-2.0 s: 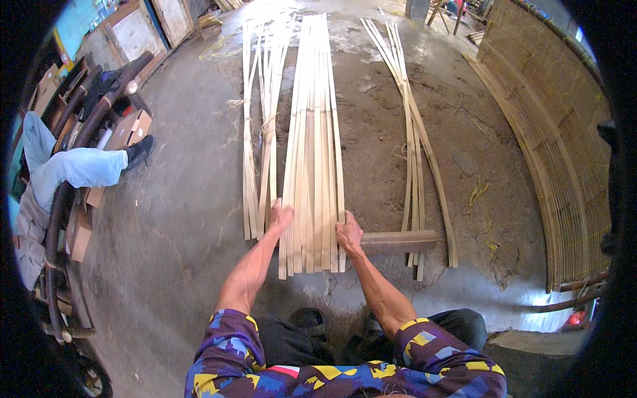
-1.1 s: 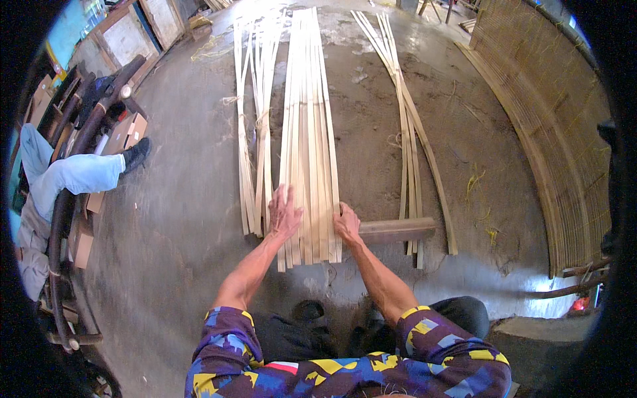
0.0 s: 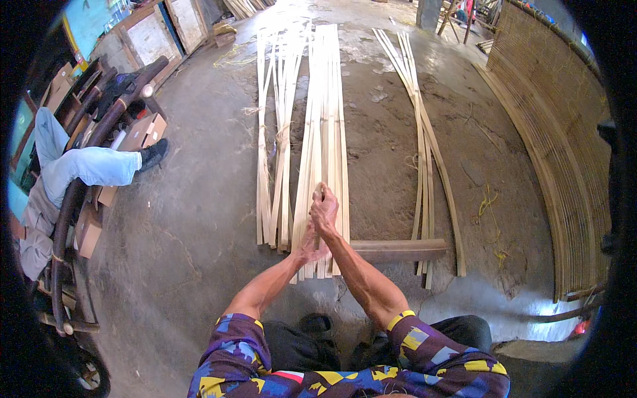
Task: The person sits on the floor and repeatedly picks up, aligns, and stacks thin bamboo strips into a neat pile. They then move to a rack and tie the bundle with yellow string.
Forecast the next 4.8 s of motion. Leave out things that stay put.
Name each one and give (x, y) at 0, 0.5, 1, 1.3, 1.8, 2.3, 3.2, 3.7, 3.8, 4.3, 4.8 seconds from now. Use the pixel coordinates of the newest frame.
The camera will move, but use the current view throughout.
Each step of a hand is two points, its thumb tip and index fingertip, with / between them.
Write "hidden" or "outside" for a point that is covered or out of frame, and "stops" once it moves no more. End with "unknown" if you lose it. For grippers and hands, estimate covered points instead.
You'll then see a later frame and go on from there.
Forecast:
long pale bamboo strip: (317, 134) (303, 145) (299, 151) (299, 154) (297, 194) (297, 192) (303, 146) stops
left hand: (333, 239)/(332, 218) (281, 204)/(282, 202) (291, 211)/(289, 202) (298, 210)/(294, 212) (301, 210)/(299, 213) (303, 212)/(303, 215) (298, 212)/(296, 209) (295, 212)/(294, 209) (296, 211)/(295, 206) (298, 211)/(287, 201) (347, 241)/(341, 215)
right hand: (316, 193)/(321, 184) (292, 228)/(299, 218) (298, 245)/(298, 226) (311, 244)/(318, 225) (315, 245)/(323, 222) (318, 247)/(325, 224) (347, 231)/(354, 219) (347, 228)/(354, 216) (347, 229)/(354, 218) (346, 229)/(354, 217) (351, 222)/(355, 218)

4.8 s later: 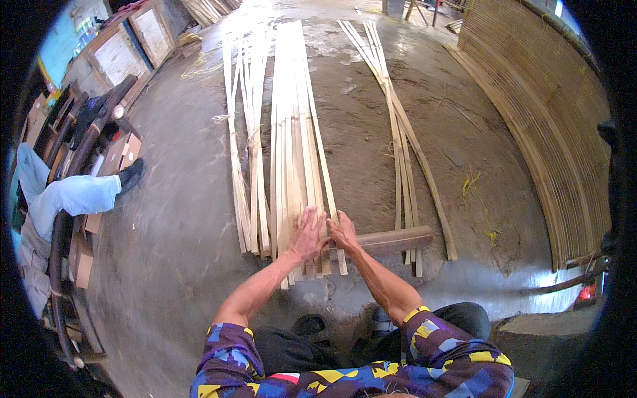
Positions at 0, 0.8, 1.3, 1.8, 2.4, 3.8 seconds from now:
long pale bamboo strip: (320, 144) (417, 132) (430, 137) (430, 137) (430, 137) hidden
long pale bamboo strip: (311, 144) (314, 143) (326, 141) (347, 137) (351, 107) (398, 142)
thin bamboo strip: hidden hidden (355, 122) (407, 131) (407, 152) (422, 148)
left hand: (330, 239)/(320, 213) (329, 252)/(330, 228) (344, 255)/(336, 224) (356, 232)/(357, 223) (363, 162)/(362, 162) (393, 241)/(390, 239)
right hand: (331, 219)/(335, 214) (452, 220)/(454, 218) (357, 213)/(354, 208) (413, 205)/(411, 202) (423, 229)/(426, 230) (428, 211)/(437, 201)

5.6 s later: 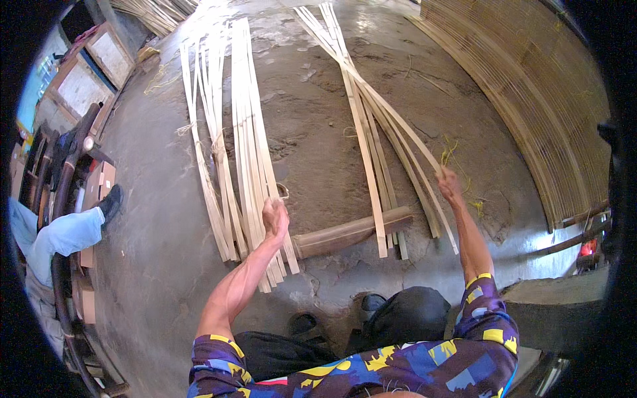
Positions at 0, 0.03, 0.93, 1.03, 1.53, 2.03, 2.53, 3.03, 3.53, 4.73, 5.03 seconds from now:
long pale bamboo strip: (263, 144) (263, 144) (343, 106) (384, 99) (368, 120) (369, 135) (369, 135) (369, 135) hidden hidden hidden
long pale bamboo strip: hidden hidden (255, 144) (255, 144) (264, 137) (327, 110) (404, 120) (406, 140) (406, 140) hidden hidden
long pale bamboo strip: hidden hidden hidden hidden hidden (248, 139) (253, 150) (300, 134) (362, 139) (367, 153) (367, 153)
long pale bamboo strip: hidden hidden hidden hidden hidden hidden (246, 149) (246, 149) (246, 149) (398, 128) (405, 136)
long pale bamboo strip: hidden hidden hidden hidden hidden hidden hidden (241, 152) (241, 152) (242, 155) (264, 153)
left hand: (282, 203)/(280, 204) (280, 198)/(279, 201) (327, 214)/(321, 208) (298, 224)/(286, 210) (291, 217)/(280, 197) (353, 208)/(347, 190) (271, 235)/(260, 207) (320, 210)/(316, 189) (282, 223)/(270, 203) (257, 234)/(245, 210) (286, 218)/(283, 203)
right hand: (433, 171)/(435, 167) (438, 181)/(440, 176) (358, 162)/(355, 164) (382, 144)/(379, 139) (380, 173)/(381, 173) (360, 160)/(354, 162) (438, 166)/(440, 164) (396, 181)/(397, 172) (364, 175)/(366, 181) (422, 174)/(424, 169) (434, 193)/(438, 192)

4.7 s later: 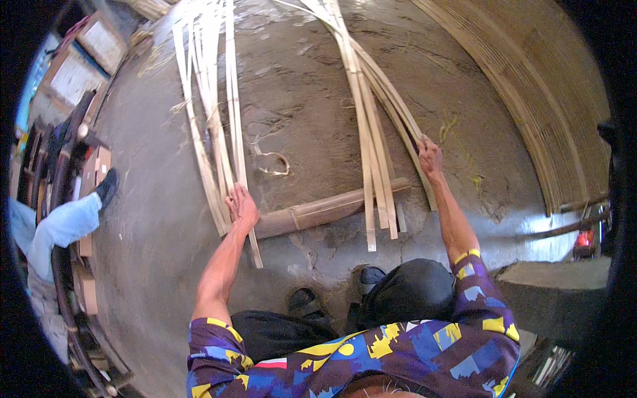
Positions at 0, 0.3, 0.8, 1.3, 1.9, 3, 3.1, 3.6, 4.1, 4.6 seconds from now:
bundle of bamboo strips: (212, 119) (212, 119) (212, 119) (212, 119) (212, 119) (212, 119) (212, 119) (215, 123) (190, 110) (207, 89)
long pale bamboo strip: (232, 124) (232, 124) (232, 124) (231, 123) (230, 123) (242, 109) (251, 107) (367, 59) (368, 56) (395, 58)
long pale bamboo strip: (396, 99) (403, 108) (406, 113) (406, 113) hidden hidden hidden hidden hidden hidden
long pale bamboo strip: (238, 127) (260, 124) (327, 87) (380, 96) (357, 102) (355, 98) (355, 98) (355, 98) hidden hidden
left hand: (253, 208)/(241, 183) (282, 189)/(279, 174) (339, 169)/(338, 153) (252, 208)/(239, 189) (248, 203)/(231, 188) (289, 164)/(276, 156) (291, 149)/(284, 140) (245, 202)/(222, 192) (188, 172)/(189, 165) (216, 164)/(241, 161)
right hand: (420, 147)/(422, 142) (432, 167)/(436, 166) (348, 189)/(346, 191) (382, 166)/(381, 175) (373, 187)/(378, 177) (292, 192)/(287, 191) (298, 169)/(294, 171) (436, 129)/(437, 121) (455, 178)/(456, 174) (452, 181)/(454, 181)

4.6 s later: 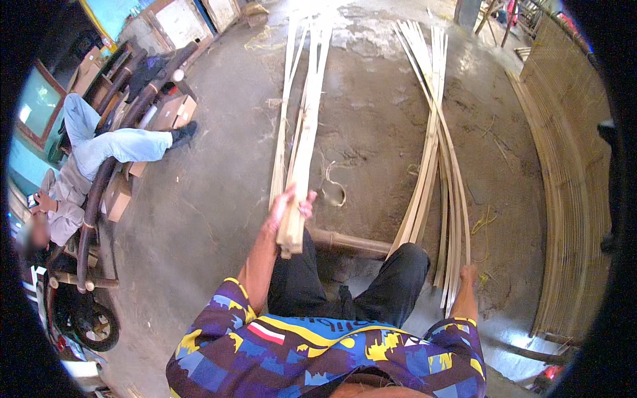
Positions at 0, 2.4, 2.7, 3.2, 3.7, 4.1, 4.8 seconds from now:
bundle of bamboo strips: (310, 119) (361, 167) (361, 167) (361, 167) (370, 185) (367, 183) (365, 173)
left hand: (296, 184)/(314, 188) (161, 57)/(162, 42) (163, 44)/(165, 29) (183, 48)/(185, 38) unknown

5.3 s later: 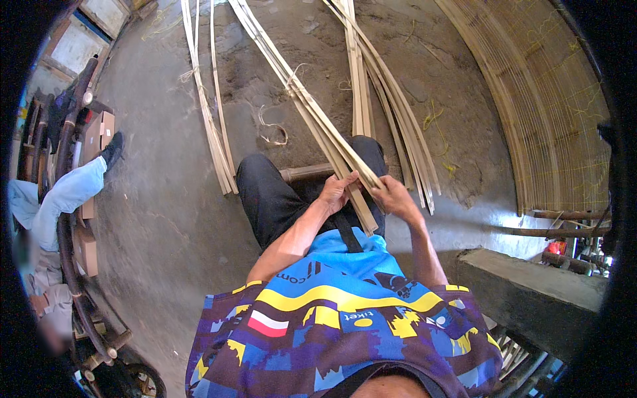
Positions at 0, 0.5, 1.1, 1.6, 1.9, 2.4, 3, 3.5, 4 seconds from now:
bundle of bamboo strips: (304, 101) (312, 92) (283, 76) (288, 79) (287, 91) (310, 55) (269, 77) (271, 63) (263, 48)
thin straw-colored tie: (292, 81) (304, 82) (316, 130) (307, 115) (308, 129) hidden hidden hidden hidden
left hand: (355, 173)/(358, 173) (329, 132)/(325, 135) (309, 135)/(307, 138) (290, 115)/(283, 121) (317, 124)/(311, 130) (305, 149)/(325, 160) (308, 152)/(314, 155) (295, 132)/(307, 134) (304, 131)/(301, 142)
right hand: (374, 190)/(379, 181) (384, 220)/(393, 201) (384, 248)/(390, 234) (380, 245)/(386, 238) (381, 240)/(390, 236) (384, 218)/(391, 217) (313, 178)/(317, 175) (309, 158)/(314, 154) (295, 168)/(301, 152)

